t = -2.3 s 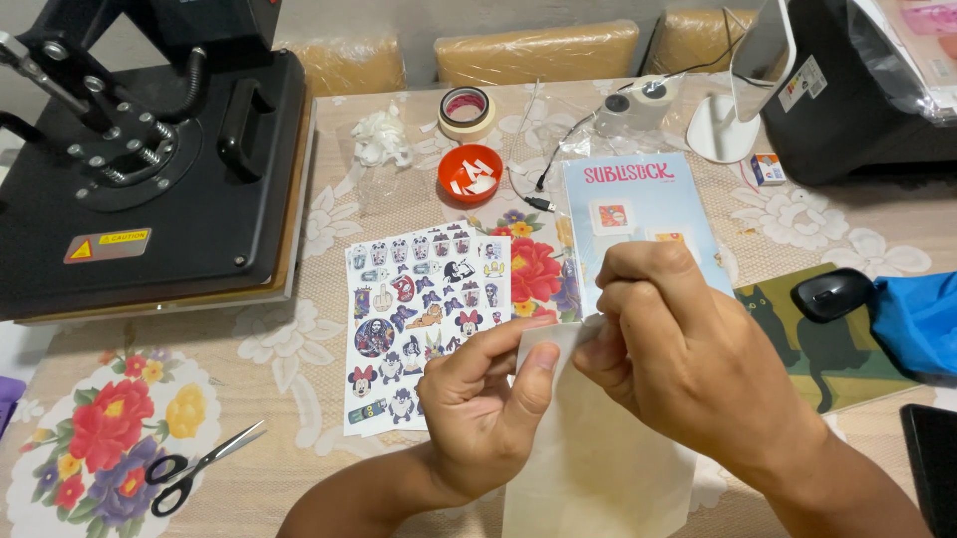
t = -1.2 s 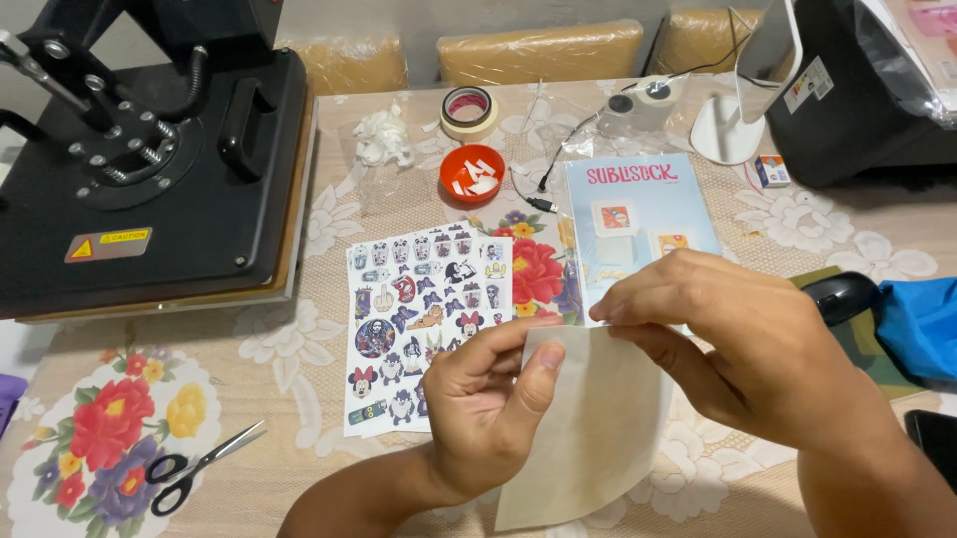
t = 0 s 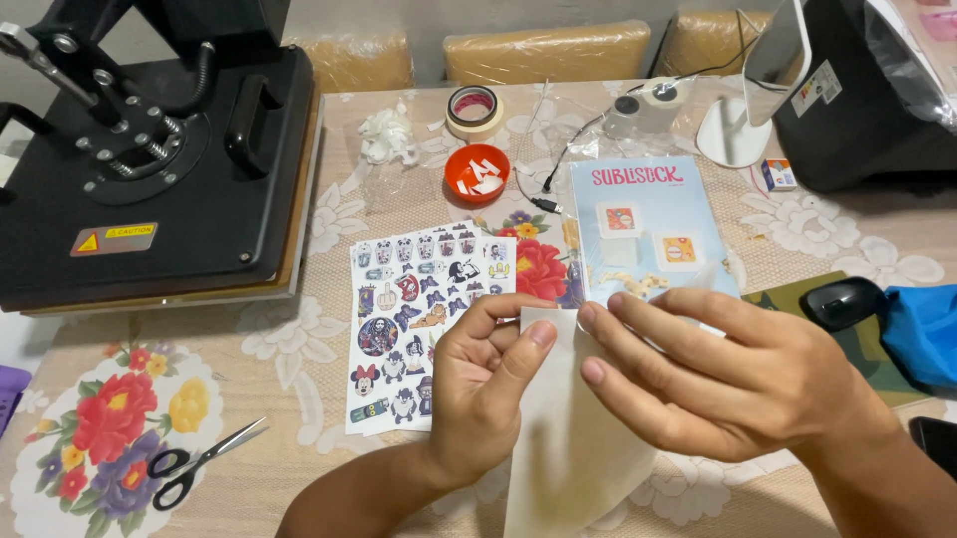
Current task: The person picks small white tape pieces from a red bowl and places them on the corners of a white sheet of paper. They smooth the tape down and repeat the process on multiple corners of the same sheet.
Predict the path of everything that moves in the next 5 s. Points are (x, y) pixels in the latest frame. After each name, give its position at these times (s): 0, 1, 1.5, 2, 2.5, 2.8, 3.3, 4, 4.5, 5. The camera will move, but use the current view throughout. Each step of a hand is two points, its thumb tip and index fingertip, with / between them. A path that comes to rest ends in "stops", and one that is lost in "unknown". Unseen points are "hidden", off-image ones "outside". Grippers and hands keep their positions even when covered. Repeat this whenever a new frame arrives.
white sheet of paper: (576, 433) (582, 395) (618, 344) (609, 317) (601, 269) (621, 248) (599, 278) (616, 283) (611, 217) (577, 291)
left hand: (542, 331)/(550, 316) (543, 307)/(509, 266) (518, 233)/(531, 246) (537, 192)/(529, 194) (489, 131)/(480, 134) (493, 141)/(462, 121) (491, 145)/(476, 131) (490, 164)/(481, 157) (492, 138)/(491, 123) (473, 152)/(480, 101)
right hand: (610, 366)/(595, 365) (644, 396)/(643, 330) (681, 385)/(701, 366) (697, 373)/(695, 352) (694, 433)/(738, 330) (713, 418)/(770, 341) (706, 431)/(757, 382) (733, 434)/(767, 392) (732, 448)/(752, 441) (724, 479)/(739, 476)

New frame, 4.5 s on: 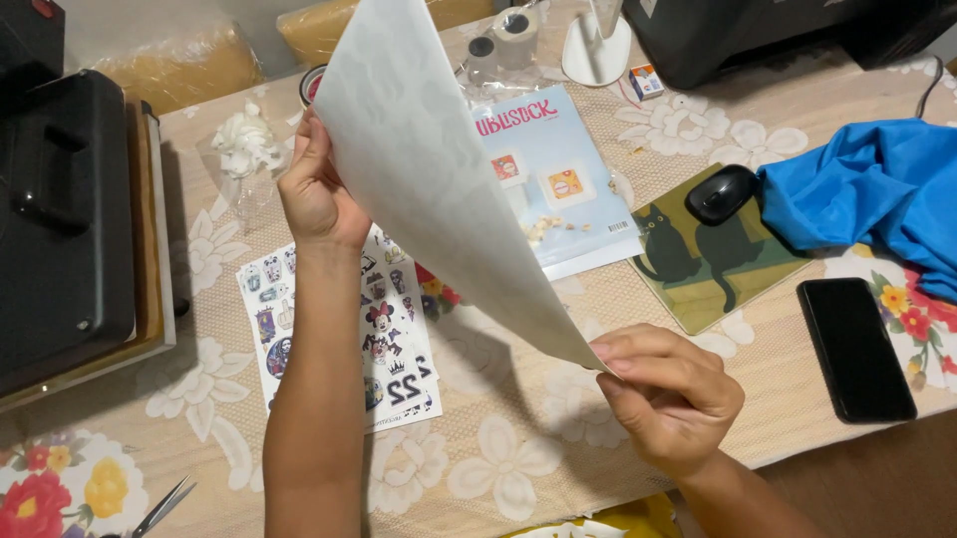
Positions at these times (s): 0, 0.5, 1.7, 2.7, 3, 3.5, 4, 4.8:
white sheet of paper: (441, 179) (426, 266) (527, 341) (533, 341) (536, 354) stops
left hand: (318, 123)/(315, 107) (304, 144)/(296, 85) (397, 193)/(409, 214) (472, 257)/(477, 221) (459, 266)/(459, 238) (365, 149)/(361, 141) (365, 166)/(362, 157) (348, 152)/(335, 138)
right hand: (603, 377)/(615, 368) (587, 414)/(594, 410) (668, 400)/(669, 381) (559, 281)/(583, 195) (547, 285)/(550, 242) stops

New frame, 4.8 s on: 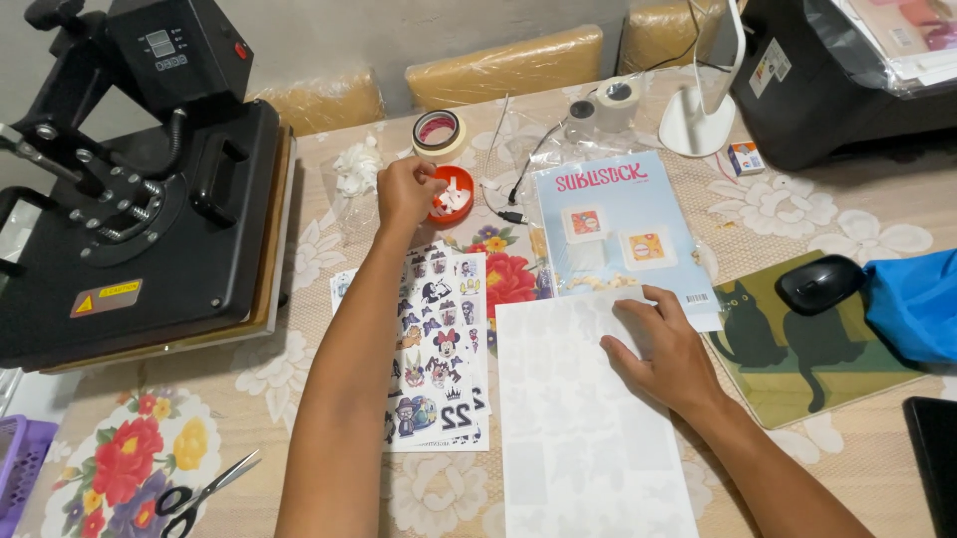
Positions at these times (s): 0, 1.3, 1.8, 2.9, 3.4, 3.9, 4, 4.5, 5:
small white tape piece: hidden (622, 311) (622, 313) (626, 314) (629, 310) (646, 302) (647, 302) (633, 287) (662, 288)
left hand: (445, 188)/(436, 174) (611, 311)/(615, 309) (607, 317)/(613, 319) (618, 316)/(620, 318) (619, 319)/(616, 321) (503, 212)/(512, 213) (473, 174)/(479, 174) (503, 161)/(484, 167) (586, 300)/(589, 298)
right hand: (608, 338)/(619, 307) (629, 319)/(627, 307) (627, 320)/(625, 307) (624, 319)/(628, 308) (641, 310)/(632, 309) (666, 300)/(645, 306) (668, 299)/(643, 305) (676, 299)/(636, 294) (679, 279)/(662, 275)

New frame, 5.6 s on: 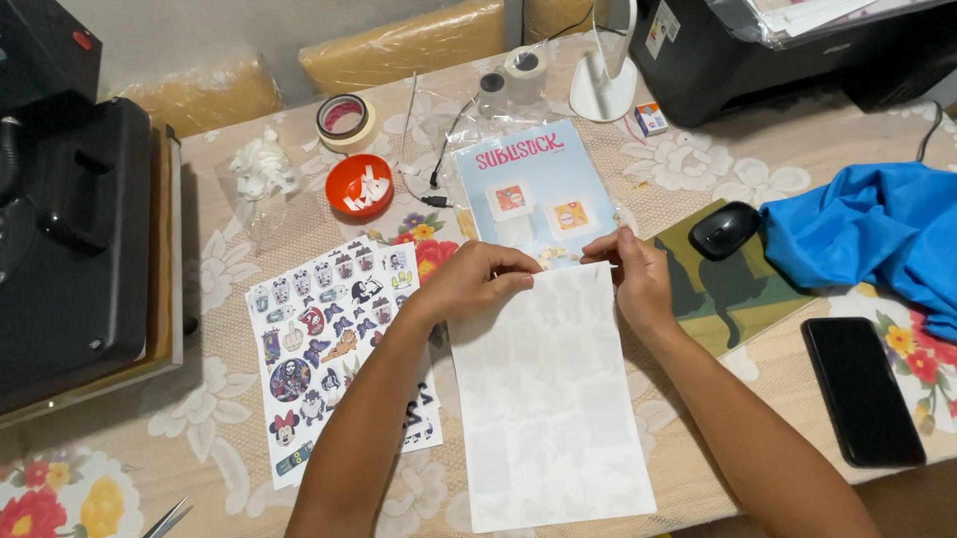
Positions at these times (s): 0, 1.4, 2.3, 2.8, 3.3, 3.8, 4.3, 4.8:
small white tape piece: hidden (580, 258) (573, 266) (577, 269) (576, 276) (574, 277) (582, 288) hidden
right hand: (629, 229)/(587, 249) (589, 253)/(580, 244) (583, 264)/(574, 254) (579, 292)/(575, 258) (581, 289)/(573, 272) (592, 272)/(575, 269) (585, 277)/(579, 249) (580, 295)/(578, 248)

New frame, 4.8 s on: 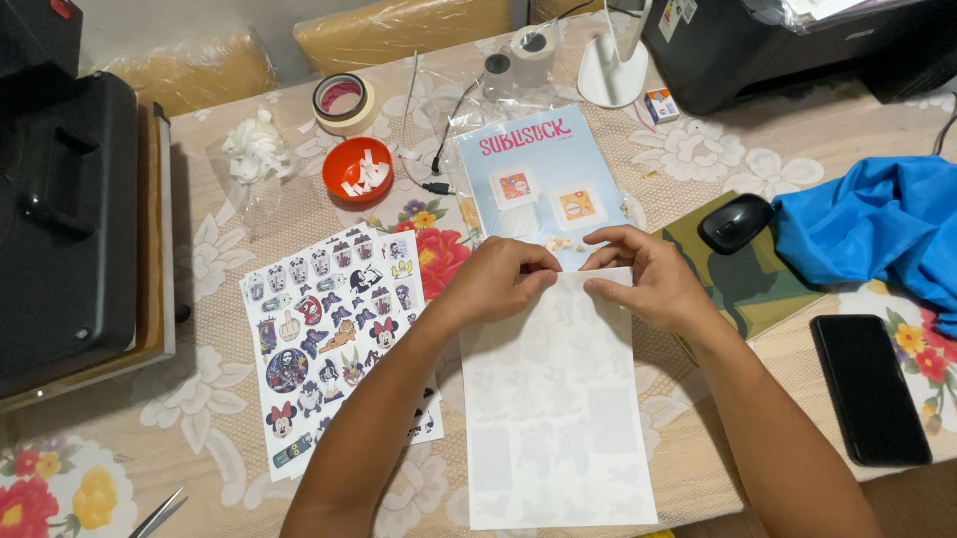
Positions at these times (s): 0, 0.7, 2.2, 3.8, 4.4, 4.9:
white sheet of paper: (555, 395) (555, 388) (552, 375) (549, 376) (555, 375) (560, 356)
left hand: (552, 281)/(559, 278) (507, 287)/(518, 265) (494, 283)/(493, 254) (488, 289)/(491, 259) (493, 272)/(495, 236) (486, 268)/(493, 225)

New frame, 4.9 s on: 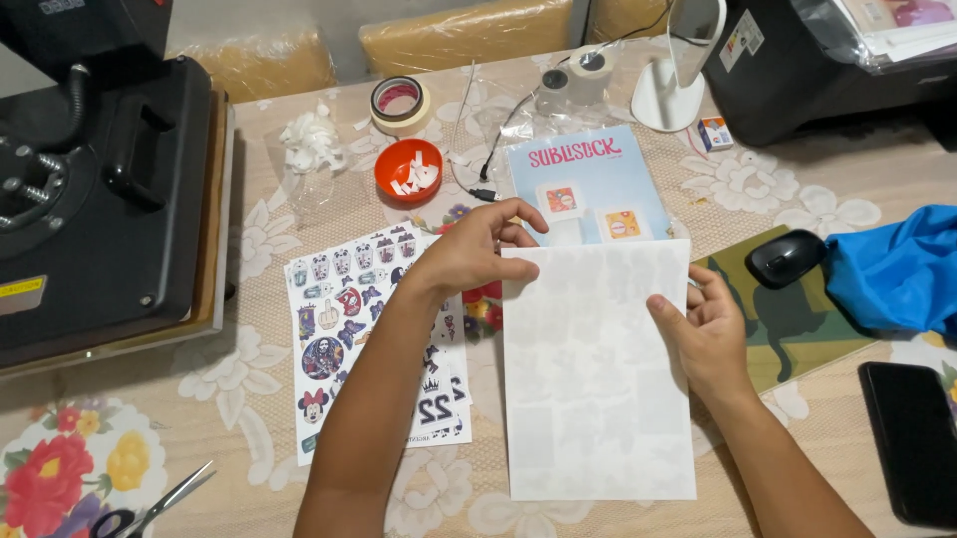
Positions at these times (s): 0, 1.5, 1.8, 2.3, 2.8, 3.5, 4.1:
white sheet of paper: (598, 371) (604, 368) (605, 368) (579, 320) (595, 289) (563, 254) (554, 265)
left hand: (534, 274)/(545, 234) (544, 267)/(550, 256) (544, 268)/(550, 261) (504, 229)/(502, 216) (519, 276)/(524, 248) (477, 250)/(472, 208) (487, 280)/(483, 222)
right hand: (657, 299)/(677, 267) (676, 298)/(698, 270) (676, 298)/(698, 269) (637, 320)/(637, 297) (664, 288)/(674, 267) (629, 298)/(650, 218) (645, 278)/(644, 206)

